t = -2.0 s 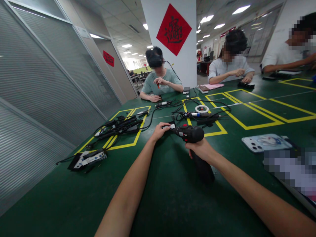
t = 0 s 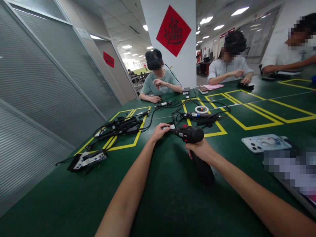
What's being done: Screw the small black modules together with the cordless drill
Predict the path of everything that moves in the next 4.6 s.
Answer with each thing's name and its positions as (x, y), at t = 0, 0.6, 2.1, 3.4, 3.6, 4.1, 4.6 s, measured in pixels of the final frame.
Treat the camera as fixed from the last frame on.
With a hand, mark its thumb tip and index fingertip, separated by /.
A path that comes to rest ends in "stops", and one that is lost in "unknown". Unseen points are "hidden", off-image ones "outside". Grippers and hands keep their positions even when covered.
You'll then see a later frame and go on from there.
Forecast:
black cordless drill: (196, 146) (196, 146) (195, 146) (169, 162) (169, 162) (173, 155) (176, 162)
right hand: (187, 147)/(188, 149) (187, 148)/(188, 149) (186, 147)/(188, 148) (166, 173)/(171, 147) (164, 173)/(170, 149) (167, 159)/(177, 139) (175, 131)/(177, 127)

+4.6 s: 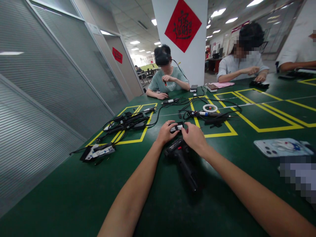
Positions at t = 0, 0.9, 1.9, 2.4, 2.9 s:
small black module housing: (177, 128) (176, 128) (162, 131) (86, 186) (89, 188)
small white module insert: (177, 128) (176, 127) (185, 120) (185, 121) (182, 122)
left hand: (178, 131)/(179, 124) (178, 130)/(179, 124) (164, 136)/(162, 128) (90, 187)/(89, 181) (93, 173)/(88, 158)
right hand: (183, 129)/(185, 125) (181, 129)/(179, 124) (190, 123)/(189, 120) (189, 124)/(188, 120) (187, 125)/(186, 121)

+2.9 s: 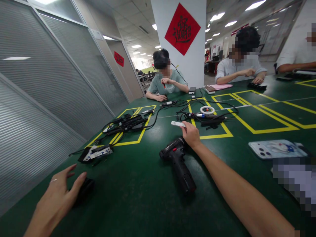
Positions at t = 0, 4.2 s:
left hand: (89, 174)/(84, 160) (117, 159)/(111, 148)
right hand: (182, 127)/(181, 123) (173, 127)/(167, 123)

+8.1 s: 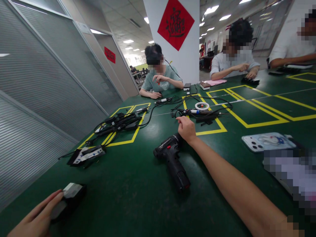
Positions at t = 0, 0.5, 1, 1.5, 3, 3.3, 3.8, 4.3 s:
black cordless drill: (172, 161) (172, 161) (172, 161) (172, 161) (172, 148) (189, 139) (190, 146) (191, 146)
small black module housing: hidden hidden (146, 142) (165, 130) stops
small white module insert: hidden hidden (148, 142) (166, 130) (165, 129) stops
right hand: (181, 123)/(176, 120) outside unknown

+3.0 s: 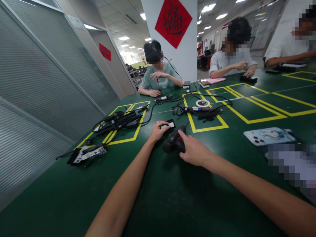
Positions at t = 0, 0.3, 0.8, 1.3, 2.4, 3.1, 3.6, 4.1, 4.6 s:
black cordless drill: (177, 144) (195, 134) (196, 141) (197, 141) (196, 142) (195, 142) stops
right hand: (181, 153)/(179, 130) (187, 138)/(184, 133) (186, 142)/(184, 138) (187, 143)/(185, 141) (186, 144)/(186, 144) (185, 144)/(184, 143) (183, 145)/(181, 140) (185, 145)/(183, 145) (184, 144)/(184, 143)

